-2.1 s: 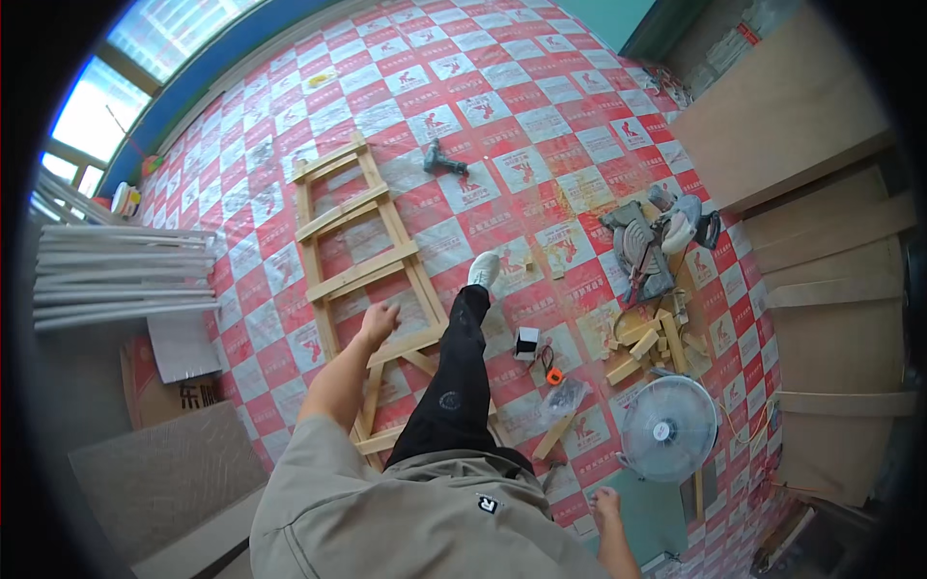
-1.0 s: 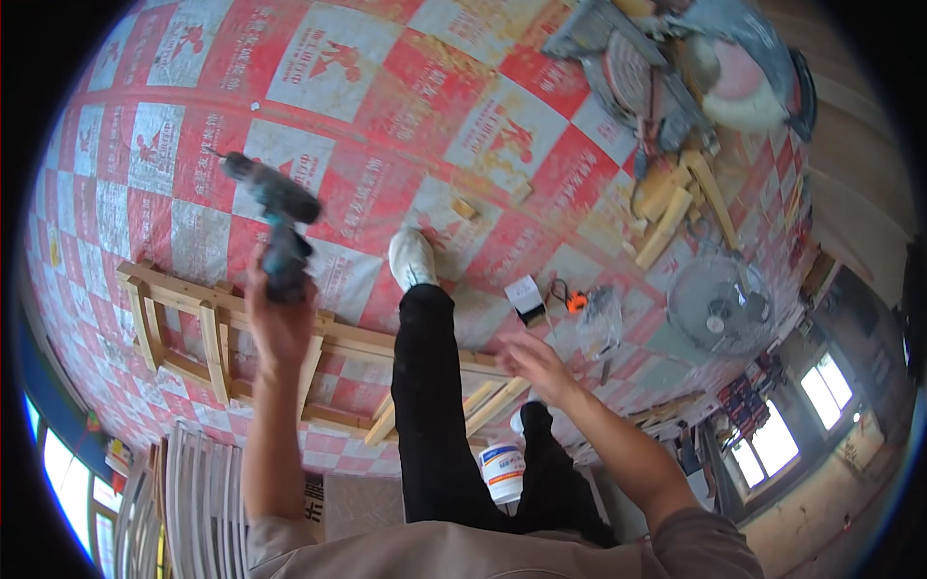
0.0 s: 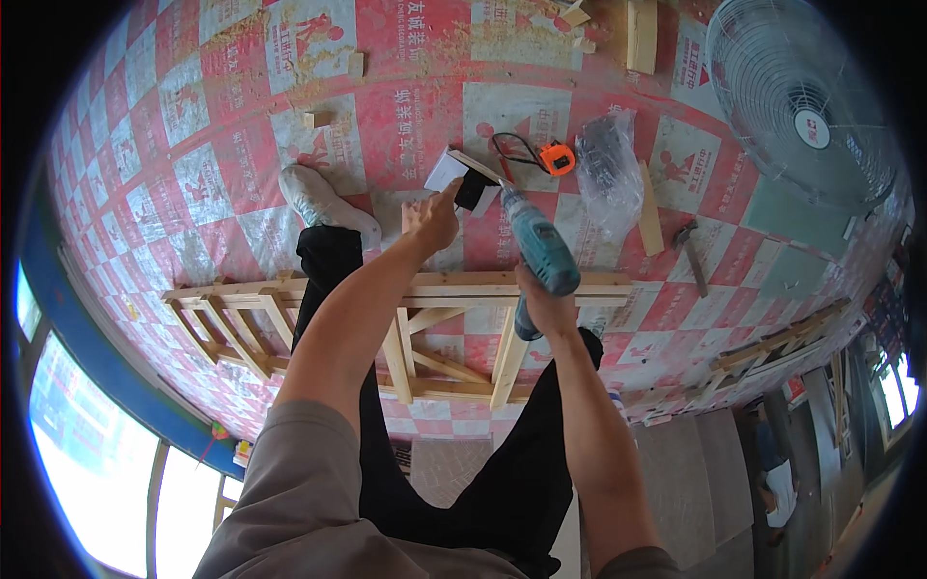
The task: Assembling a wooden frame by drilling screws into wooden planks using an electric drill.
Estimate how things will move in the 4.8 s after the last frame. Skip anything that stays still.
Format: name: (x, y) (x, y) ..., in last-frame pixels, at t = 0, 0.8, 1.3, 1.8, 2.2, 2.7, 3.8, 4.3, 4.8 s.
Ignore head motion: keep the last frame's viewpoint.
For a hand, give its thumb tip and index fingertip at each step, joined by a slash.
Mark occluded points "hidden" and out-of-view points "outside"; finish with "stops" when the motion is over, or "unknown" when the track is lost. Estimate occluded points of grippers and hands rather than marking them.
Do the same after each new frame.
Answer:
teal cordless drill: (542, 252) (561, 230) (573, 262) (568, 329) (567, 327) (563, 334) (700, 564) outside outside
left hand: (444, 211)/(458, 183) (449, 181)/(451, 157) (451, 186)/(452, 170) (450, 193)/(443, 166) (439, 193)/(434, 176) (434, 182)/(442, 173) (454, 444)/(460, 449) outside outside
right hand: (522, 268)/(526, 259) (522, 245)/(520, 244) (529, 278)/(531, 281) (531, 351)/(532, 345) (531, 346)/(532, 345) (532, 345)/(531, 348) (615, 480)/(624, 465) outside/(687, 574) (683, 576)/(690, 567)

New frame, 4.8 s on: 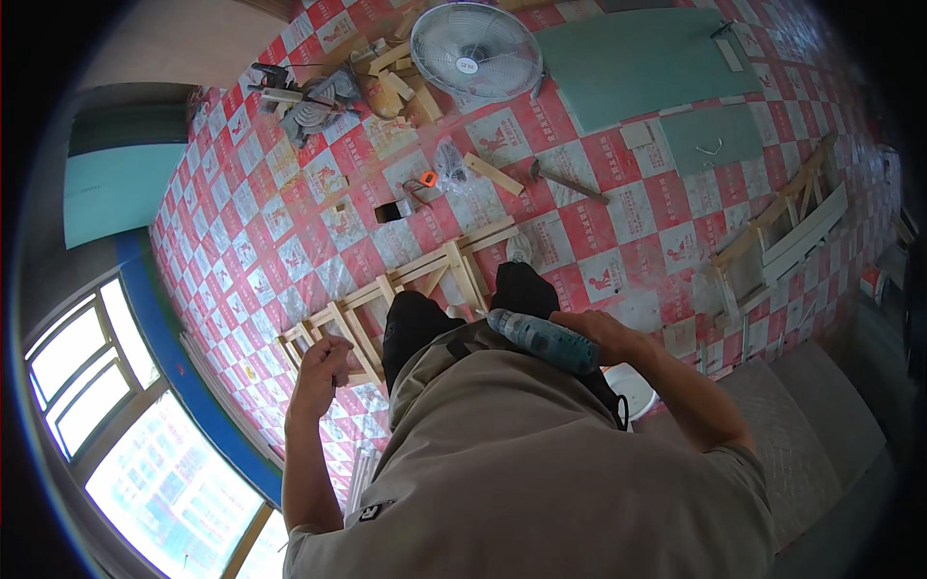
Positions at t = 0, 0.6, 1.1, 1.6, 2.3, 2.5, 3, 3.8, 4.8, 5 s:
teal cordless drill: (550, 342) (549, 355) (563, 390) (600, 249) (482, 200) (471, 194) (465, 188) (463, 210) stops
handful of black screws: hidden (391, 387) (405, 382) (416, 399) (509, 344) (523, 354) (521, 337) (468, 336) (481, 350) (509, 372)
left hand: (343, 346)/(349, 348) (402, 402)/(407, 393) (412, 400)/(417, 391) (400, 381)/(422, 387) (501, 335)/(508, 335) (512, 345)/(517, 346) (512, 336)/(517, 334) (457, 341)/(455, 338) (469, 356)/(473, 350) (498, 377)/(503, 376)
right hand: (566, 357)/(554, 332) (553, 386)/(545, 351) (553, 420)/(543, 394) (600, 282)/(590, 259) (502, 207)/(488, 195) (486, 200)/(471, 189) (481, 190)/(466, 181) (477, 332)/(482, 327) (460, 272)/(457, 264) (486, 230)/(467, 214)

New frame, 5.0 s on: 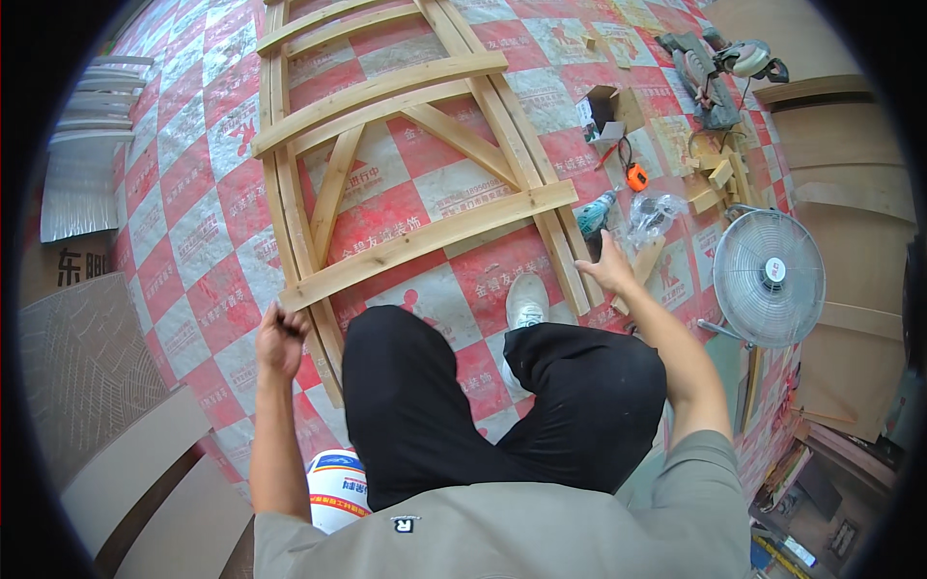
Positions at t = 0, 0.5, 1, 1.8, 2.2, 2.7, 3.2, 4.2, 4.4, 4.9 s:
teal cordless drill: (592, 221) (592, 221) (592, 221) (592, 221) (592, 221) (592, 221) (623, 221) (582, 173) stops
handful of black screws: (291, 327) hidden hidden hidden hidden (340, 335) (296, 338) stops
wooden cross plank: (432, 236) (426, 244) (422, 243) (435, 258) (436, 258) (431, 253) (432, 257) stops
ladder-shaped wooden frame: (380, 91) (377, 93) (370, 97) (386, 104) (388, 112) (402, 164) stops
left hand: (274, 302)/(280, 315) (339, 342)/(312, 351) (336, 342)/(314, 344) (334, 355)/(309, 362) (335, 354)/(309, 358) (324, 301)/(336, 320) (275, 311)/(289, 324) stops
right hand: (575, 259)/(599, 230) (567, 252)/(587, 236) (565, 253)/(583, 238) (562, 262)/(583, 244) (564, 262)/(586, 245) (603, 252)/(621, 234) (610, 236)/(619, 230) (569, 194)/(574, 188) stops

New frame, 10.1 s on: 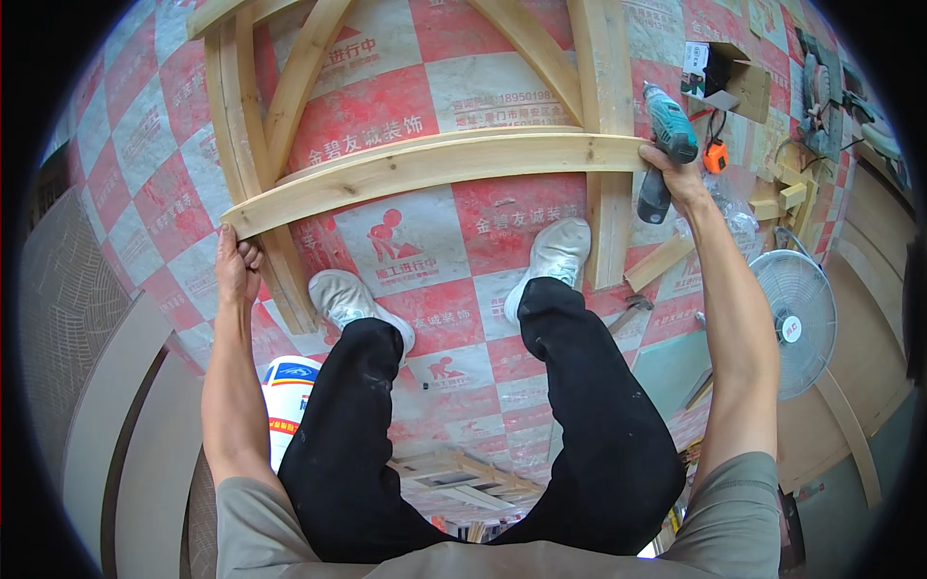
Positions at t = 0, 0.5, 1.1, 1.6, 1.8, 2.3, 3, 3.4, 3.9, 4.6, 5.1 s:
teal cordless drill: (669, 130) (673, 131) (674, 130) (671, 129) (673, 129) (674, 131) (667, 130) (684, 131) (687, 136) (504, 137) (507, 130)
right hand: (641, 148)/(647, 138) (644, 149)/(651, 138) (645, 149)/(651, 139) (643, 148)/(649, 139) (644, 147)/(651, 138) (643, 149)/(651, 137) (635, 152)/(635, 143) (660, 161)/(659, 147) (654, 160)/(658, 153) (546, 151)/(545, 140) (542, 143)/(541, 131)

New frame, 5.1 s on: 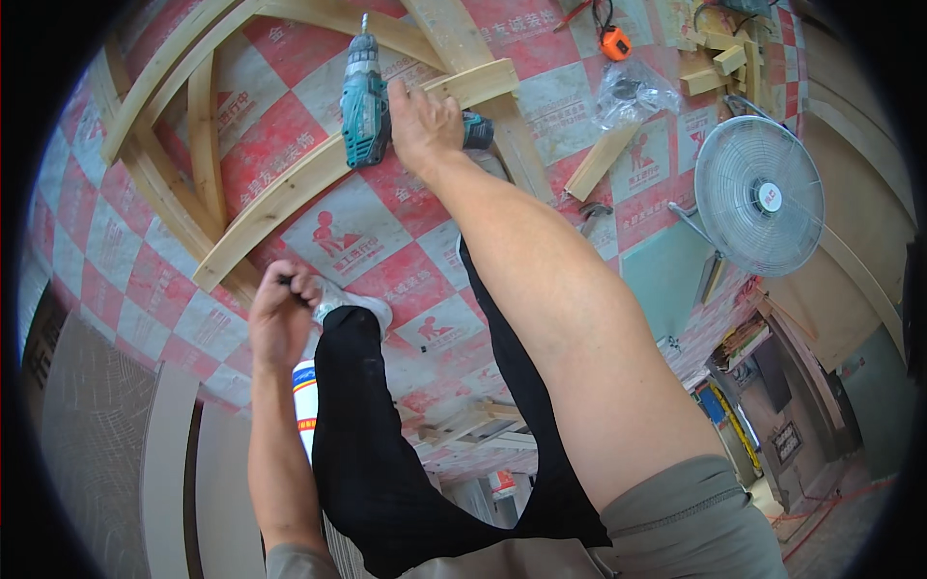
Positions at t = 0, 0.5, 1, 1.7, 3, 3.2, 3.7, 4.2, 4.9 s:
teal cordless drill: (366, 113) (405, 168) (564, 320) (592, 299) (591, 319) (602, 318) (597, 322) (590, 324) (551, 397)
handful of black screws: (295, 288) (394, 288) (449, 206) (458, 195) (475, 206) (477, 216) (468, 221) (475, 206) (384, 320)
left hand: (282, 280)/(288, 275) (412, 277)/(403, 277) (481, 207)/(474, 199) (480, 177)/(470, 178) (503, 200)/(485, 201) (508, 216)/(486, 216) (499, 226)/(480, 226) (502, 201)/(492, 211) (398, 310)/(407, 335)
right hand: (401, 108)/(398, 98) (435, 187)/(436, 159) (540, 353)/(545, 306) (571, 337)/(563, 317) (588, 340)/(588, 318) (587, 353)/(588, 332) (583, 355)/(585, 335) (574, 354)/(579, 329) (559, 401)/(555, 376)

